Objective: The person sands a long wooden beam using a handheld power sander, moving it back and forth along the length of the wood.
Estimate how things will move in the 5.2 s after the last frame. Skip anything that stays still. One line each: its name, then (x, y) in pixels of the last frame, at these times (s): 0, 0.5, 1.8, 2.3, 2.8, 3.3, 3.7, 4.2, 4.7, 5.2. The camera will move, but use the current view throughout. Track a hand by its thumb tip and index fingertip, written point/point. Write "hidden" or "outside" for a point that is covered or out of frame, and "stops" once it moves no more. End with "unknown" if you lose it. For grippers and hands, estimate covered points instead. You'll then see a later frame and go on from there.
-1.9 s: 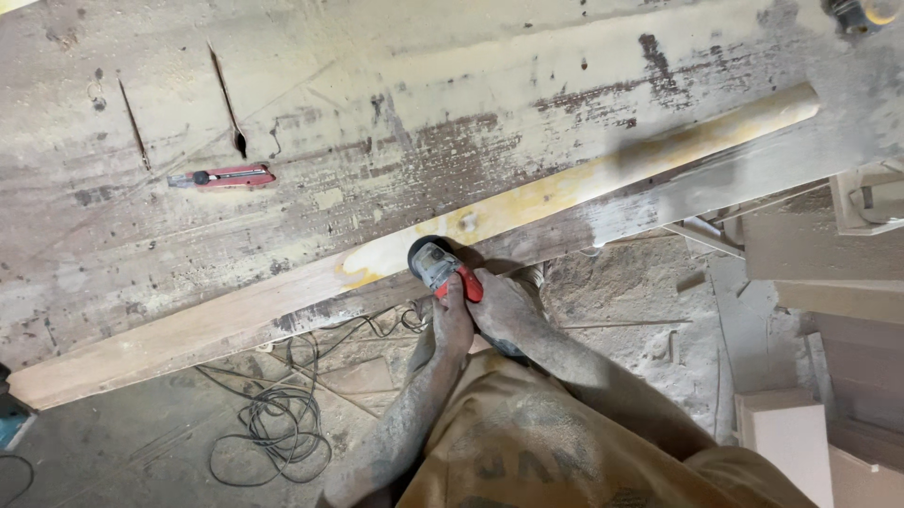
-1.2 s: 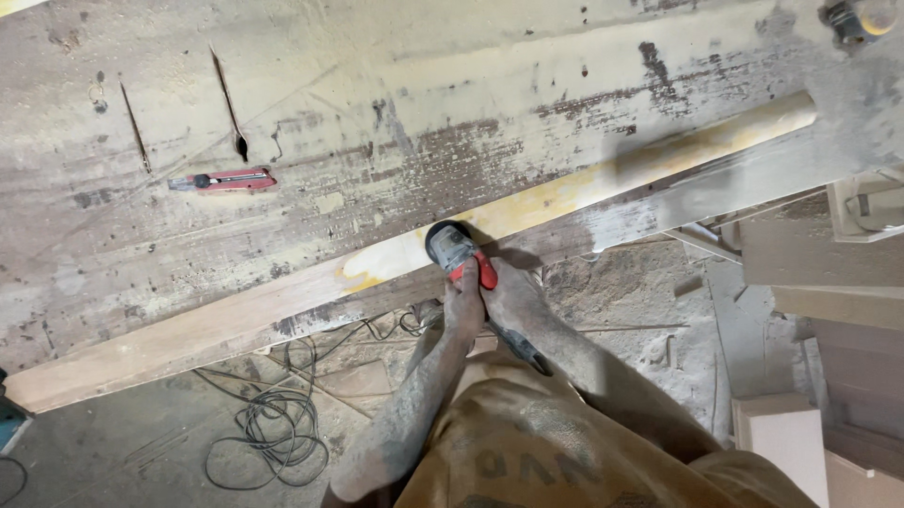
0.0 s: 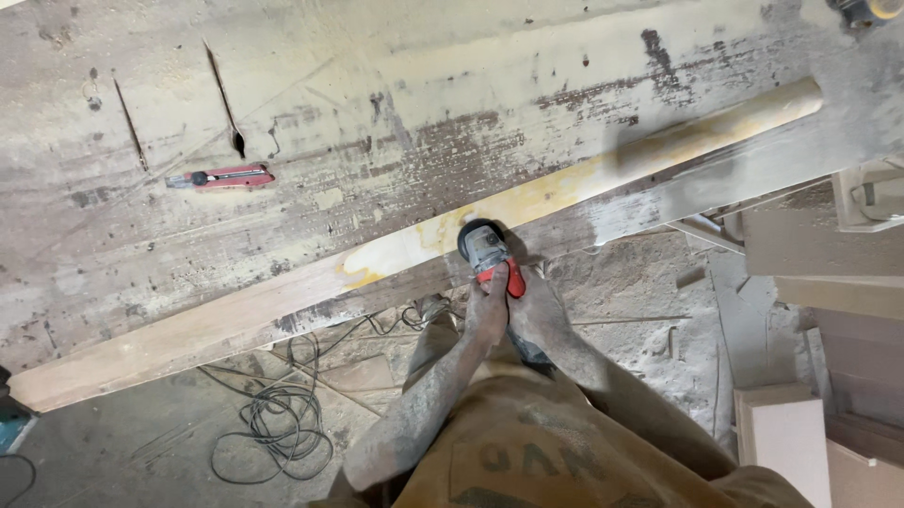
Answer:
grey and red power sander: (496, 274) (494, 267) (504, 269) (493, 285) (558, 306) (529, 358) (478, 384) (349, 346) (267, 341) (343, 324)
left hand: (509, 261)/(492, 273) (509, 254)/(499, 269) (529, 252)/(520, 271) (507, 277)/(494, 291) (578, 311)/(547, 308) (542, 380)/(517, 357) (488, 397)/(473, 377) (346, 344)/(361, 340) (250, 334)/(287, 341) (338, 319)/(355, 339)
right hand: (493, 286)/(506, 281) (494, 273)/(497, 275) (501, 280)/(508, 276) (494, 295)/(503, 297) (540, 300)/(545, 305) (510, 359)/(516, 356) (462, 397)/(466, 389) (311, 371)/(337, 362) (282, 355)/(291, 332) (346, 338)/(366, 320)

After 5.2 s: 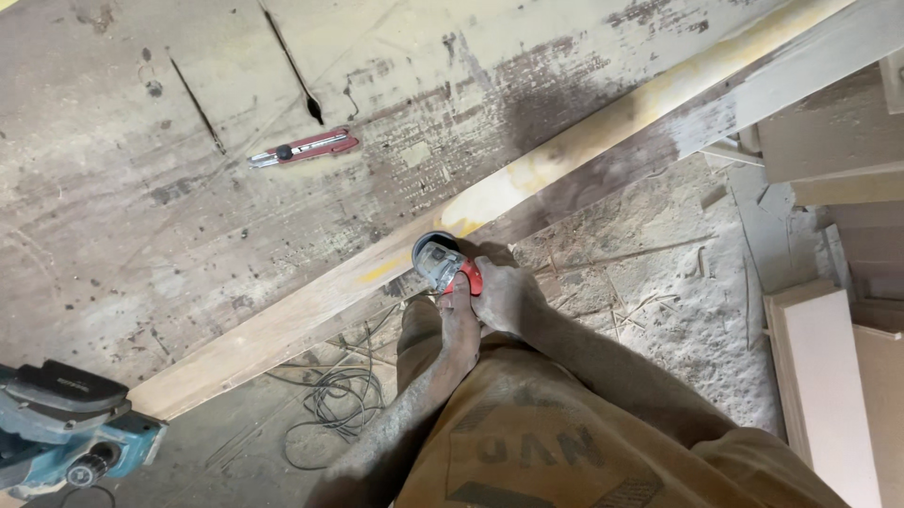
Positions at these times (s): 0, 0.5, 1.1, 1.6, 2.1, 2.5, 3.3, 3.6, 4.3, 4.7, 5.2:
grey and red power sander: (458, 278) (509, 254) (373, 314) (455, 270) (490, 256) (351, 321) (458, 258) (486, 247) (351, 304) (415, 270) (462, 247)
left hand: (463, 271)/(466, 292) (534, 248)/(527, 268) (366, 307)/(396, 311) (458, 257)/(470, 275) (509, 251)/(498, 265) (350, 305)/(378, 315) (463, 248)/(467, 270) (497, 242)/(487, 252) (341, 295)/(373, 302) (415, 263)/(429, 281) (478, 230)/(480, 260)
right hand: (465, 290)/(475, 271) (506, 271)/(509, 261) (395, 328)/(395, 305) (453, 290)/(465, 270) (491, 272)/(499, 265) (371, 337)/(373, 314) (455, 278)/(467, 266) (481, 266)/(493, 259) (363, 323)/(374, 301) (420, 291)/(433, 272) (462, 268)/(473, 257)

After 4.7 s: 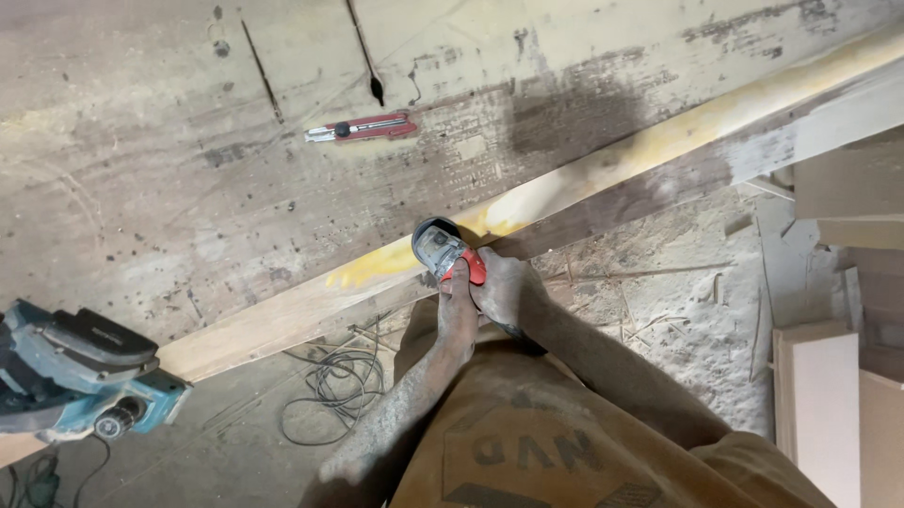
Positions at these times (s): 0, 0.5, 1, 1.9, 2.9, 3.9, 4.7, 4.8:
grey and red power sander: (460, 264) (509, 246) (545, 234) (427, 289) (509, 260) (477, 285) (488, 284) (511, 276)
left hand: (463, 256)/(470, 276) (534, 232)/(525, 262) (569, 225)/(541, 230) (425, 284)/(442, 292) (520, 260)/(514, 278) (482, 278)/(483, 292) (498, 276)/(493, 292) (524, 270)/(532, 311)
right hand: (465, 285)/(477, 268) (506, 267)/(516, 258) (541, 249)/(548, 243) (439, 309)/(448, 289) (511, 275)/(524, 265) (473, 305)/(488, 283) (481, 306)/(493, 296) (503, 297)/(516, 272)

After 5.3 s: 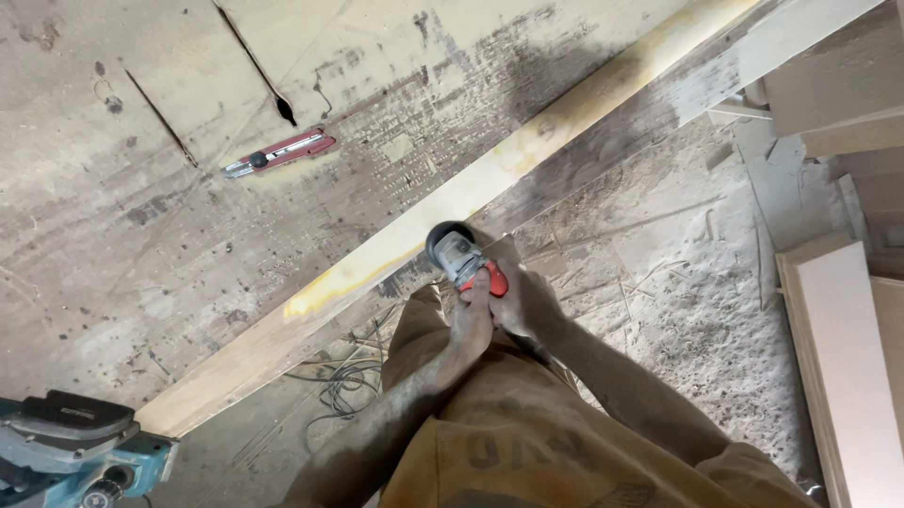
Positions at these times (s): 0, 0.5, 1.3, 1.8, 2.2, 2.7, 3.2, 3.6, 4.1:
grey and red power sander: (477, 275) (493, 263) (504, 246) (549, 221) (451, 280) (526, 221) (461, 278) (542, 222) (556, 213)
left hand: (489, 266)/(470, 284) (515, 253)/(501, 271) (526, 232)/(497, 252) (582, 212)/(536, 216) (454, 269)/(467, 279) (553, 203)/(547, 228) (477, 262)/(482, 282) (575, 216)/(542, 232) (596, 200)/(560, 221)
right hand: (474, 298)/(485, 281) (483, 273)/(492, 268) (502, 267)/(508, 251) (544, 232)/(552, 221) (460, 299)/(471, 283) (521, 238)/(530, 230) (469, 297)/(476, 280) (539, 246)/(543, 233) (544, 233)/(546, 216)

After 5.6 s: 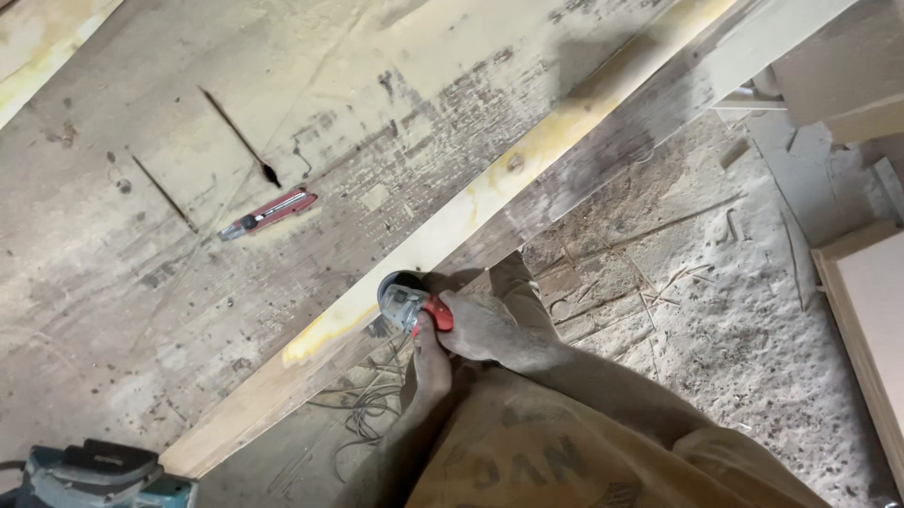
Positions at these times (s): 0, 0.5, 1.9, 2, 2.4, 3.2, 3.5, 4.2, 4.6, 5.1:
grey and red power sander: (425, 313) (477, 260) (473, 261) (493, 239) (471, 257) (489, 274) (493, 269) (512, 233) (504, 223) (448, 307)
left hand: (422, 308)/(445, 316) (487, 247)/(487, 269) (490, 242)/(471, 263) (509, 224)/(492, 239) (479, 250)/(502, 270) (505, 261)/(487, 277) (513, 252)/(498, 267) (536, 224)/(525, 226) (524, 215)/(503, 227) (447, 307)/(469, 317)
right hand: (439, 332)/(446, 310) (474, 280)/(490, 266) (466, 277)/(479, 276) (487, 252)/(497, 249) (474, 279)/(485, 272) (482, 290)/(494, 281) (498, 262)/(510, 262) (508, 245)/(518, 246) (497, 237)/(508, 235) (455, 324)/(467, 310)

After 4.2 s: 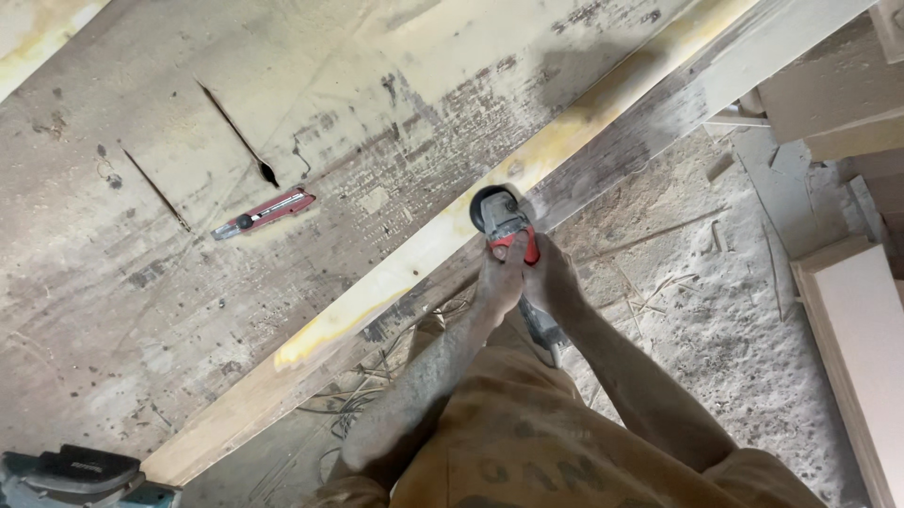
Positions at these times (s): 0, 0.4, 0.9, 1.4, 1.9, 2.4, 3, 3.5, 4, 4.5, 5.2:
grey and red power sander: (513, 240) (505, 229) (448, 312) (431, 315) (480, 280) (409, 331) (428, 307) (468, 279) (426, 314) (388, 318) (466, 264)
left hand: (538, 231)/(526, 233) (527, 222)/(504, 234) (448, 312)/(469, 323) (430, 299)/(463, 314) (497, 270)/(503, 287) (405, 322)/(434, 330) (426, 298)/(444, 310) (483, 262)/(483, 278) (426, 307)/(438, 319) (386, 302)/(407, 312) (474, 262)/(472, 273)
right hand: (508, 251)/(517, 253) (498, 243)/(507, 241) (455, 330)/(466, 315) (438, 337)/(449, 314) (482, 301)/(490, 286) (421, 352)/(424, 327) (435, 329)/(444, 300) (469, 301)/(480, 283) (428, 336)/(438, 319) (399, 337)/(407, 310) (469, 284)/(481, 271)

